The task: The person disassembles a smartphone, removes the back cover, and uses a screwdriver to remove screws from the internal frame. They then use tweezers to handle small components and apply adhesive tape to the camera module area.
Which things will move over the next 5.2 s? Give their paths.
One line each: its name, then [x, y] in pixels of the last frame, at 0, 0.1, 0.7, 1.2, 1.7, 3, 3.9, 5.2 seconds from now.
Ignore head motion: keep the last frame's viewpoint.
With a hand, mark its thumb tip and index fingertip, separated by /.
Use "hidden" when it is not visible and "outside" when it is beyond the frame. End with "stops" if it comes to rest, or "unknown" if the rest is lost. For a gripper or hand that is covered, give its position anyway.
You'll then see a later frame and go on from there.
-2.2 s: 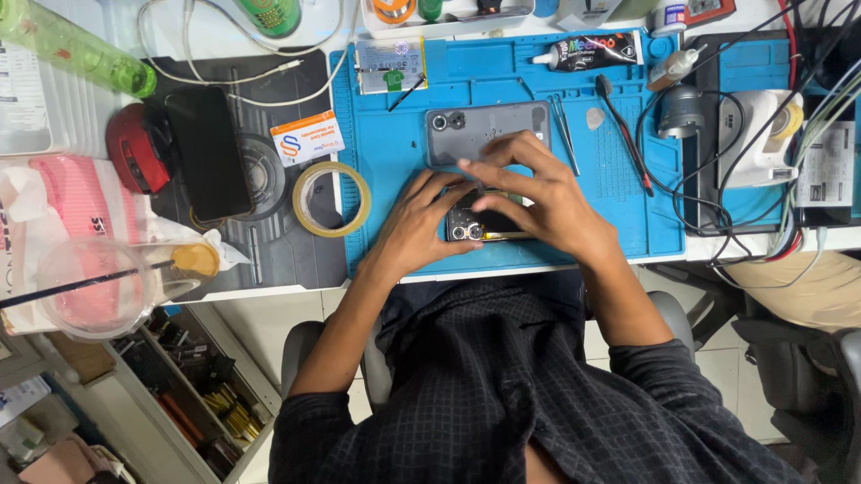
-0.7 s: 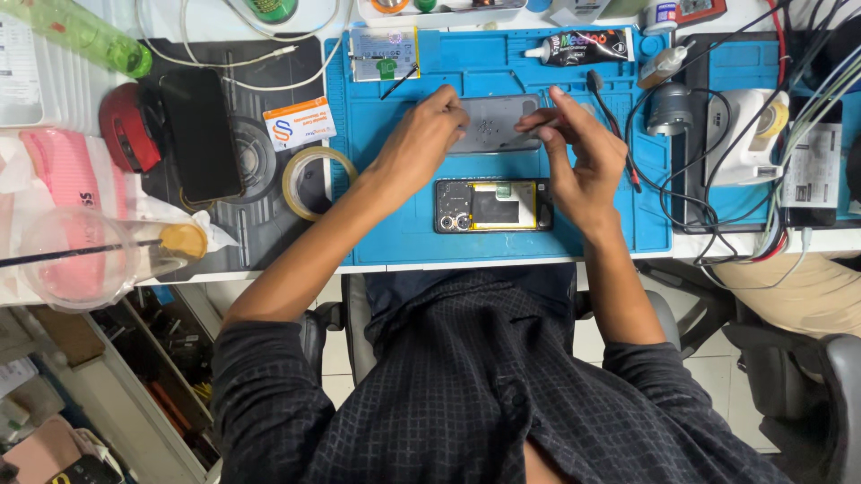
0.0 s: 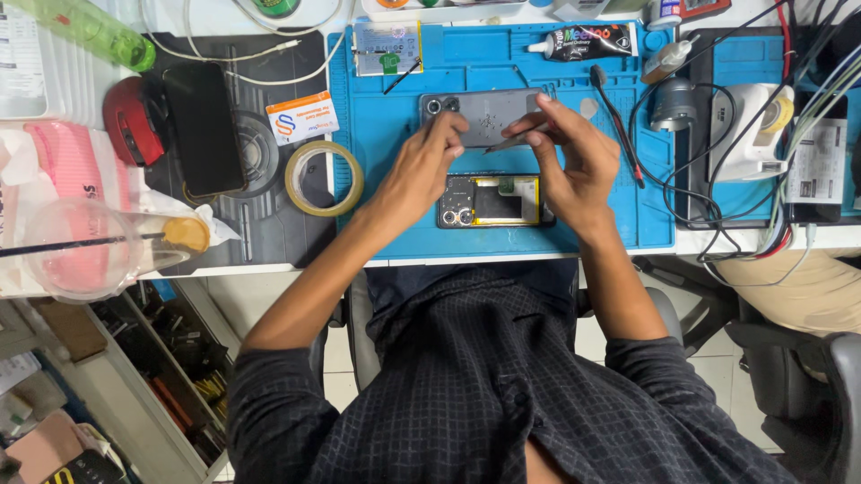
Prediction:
thin precision screwdriver: [515, 138] [508, 142] [489, 151] [501, 154] [505, 154] [473, 173] [464, 181] [467, 181]
left hand: [457, 147]/[457, 136] [452, 155]/[455, 149] [461, 170]/[457, 167] [469, 172]/[465, 167] [473, 173]/[469, 168] [460, 197]/[469, 192] [457, 198]/[469, 194] [472, 234]/[474, 183]
right hand: [528, 130]/[535, 91] [521, 134]/[526, 96] [502, 142]/[503, 104] [507, 136]/[513, 95] [512, 134]/[519, 98] [466, 183]/[458, 141] [469, 196]/[459, 169] [473, 196]/[463, 171]

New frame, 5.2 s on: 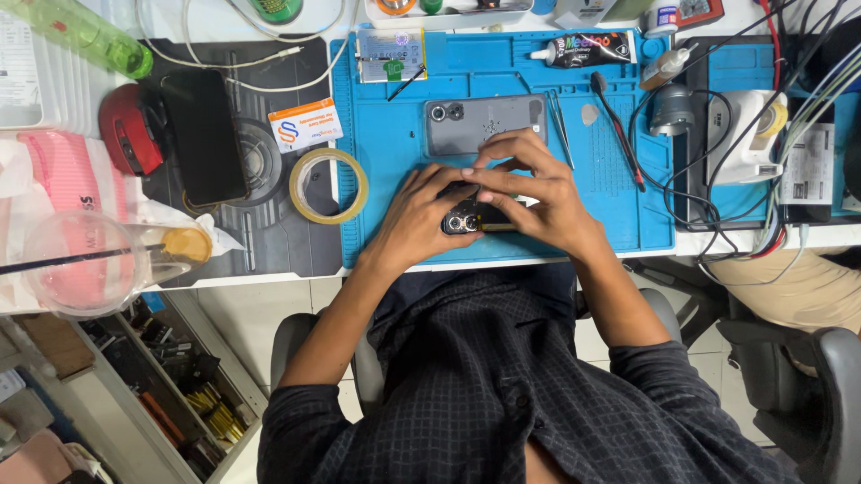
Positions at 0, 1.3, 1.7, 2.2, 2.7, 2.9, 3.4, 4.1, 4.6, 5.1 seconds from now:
right hand: [479, 201]/[470, 176] [483, 197]/[464, 166] [479, 202]/[470, 171] [473, 221]/[468, 183] [474, 215]/[469, 178] [471, 216]/[471, 173] [483, 205]/[465, 177] [483, 207]/[468, 183] [479, 209]/[473, 185] [490, 202]/[471, 180]

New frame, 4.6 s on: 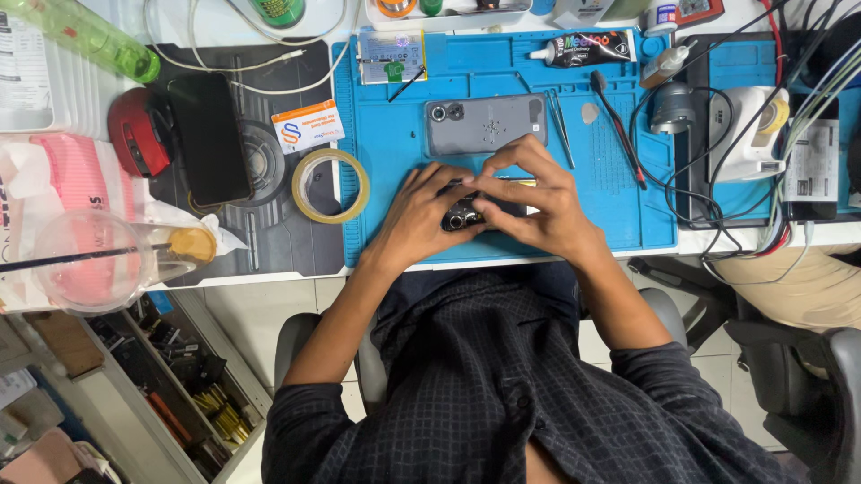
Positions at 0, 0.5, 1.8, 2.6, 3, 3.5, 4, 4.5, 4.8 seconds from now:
left hand: [481, 230]/[476, 188] [481, 231]/[478, 187] [479, 231]/[478, 184] [478, 231]/[476, 188] [478, 232]/[475, 187] [478, 231]/[477, 188] [474, 211]/[475, 189] [243, 124]/[169, 75] [238, 127]/[167, 83]

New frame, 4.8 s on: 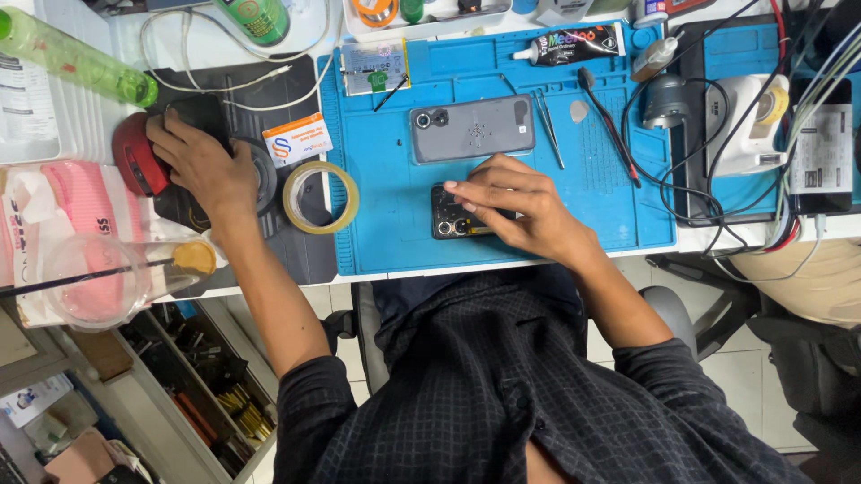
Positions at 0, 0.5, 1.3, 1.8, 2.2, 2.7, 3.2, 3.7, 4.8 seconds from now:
thin precision screwdriver: [456, 194] [443, 208] [448, 197] [451, 195] [502, 174] [506, 173] [503, 174] [480, 175] [431, 186]
left hand: [236, 147]/[167, 112] [389, 138]/[377, 116] [458, 140]/[462, 133] [453, 131]/[462, 123] [471, 171]/[468, 163] [472, 180]/[470, 181] [472, 182]/[470, 182] [460, 187]/[455, 184] [433, 206]/[437, 203]
right hand: [463, 207]/[447, 183] [463, 225]/[435, 201] [458, 214]/[437, 193] [463, 209]/[443, 186] [522, 167]/[529, 140] [537, 162]/[551, 139] [529, 159]/[540, 135] [487, 165]/[491, 124] [436, 194]/[420, 165]

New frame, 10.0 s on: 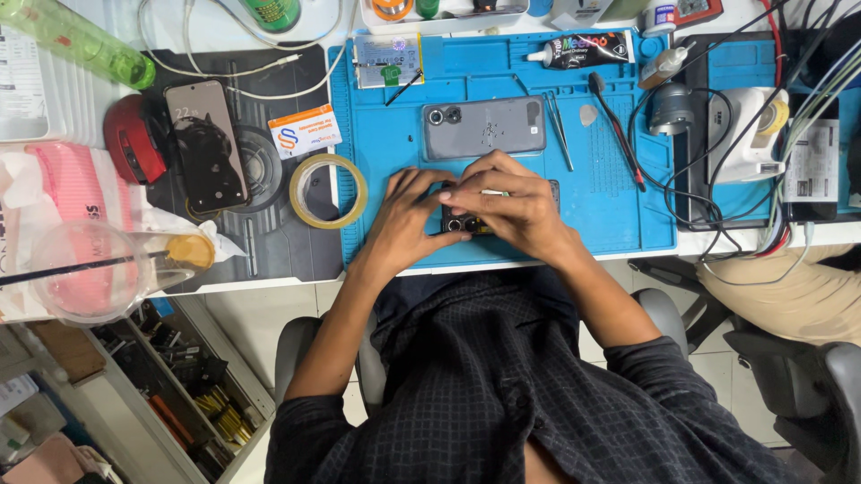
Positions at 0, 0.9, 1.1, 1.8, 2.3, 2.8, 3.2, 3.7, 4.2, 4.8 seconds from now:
thin precision screwdriver: [448, 199] [571, 134] [568, 131] [542, 141] [544, 140] [526, 155] [526, 152] [501, 153] [460, 173] [450, 179]
left hand: [465, 240]/[457, 196] [476, 144]/[482, 138] [475, 146]/[481, 146] [475, 124]/[483, 120] [486, 147]/[484, 145] [479, 160]/[481, 164] [478, 165]/[477, 165] [464, 169]/[460, 164] [441, 194]/[448, 186] [439, 197]/[445, 188]
right hand: [454, 216]/[442, 192] [577, 115]/[598, 77] [573, 115]/[592, 81] [561, 125]/[576, 97] [568, 124]/[591, 94] [550, 137]/[575, 110] [527, 139]/[570, 99] [492, 150]/[528, 105] [455, 177]/[450, 136] [446, 184]/[435, 144]

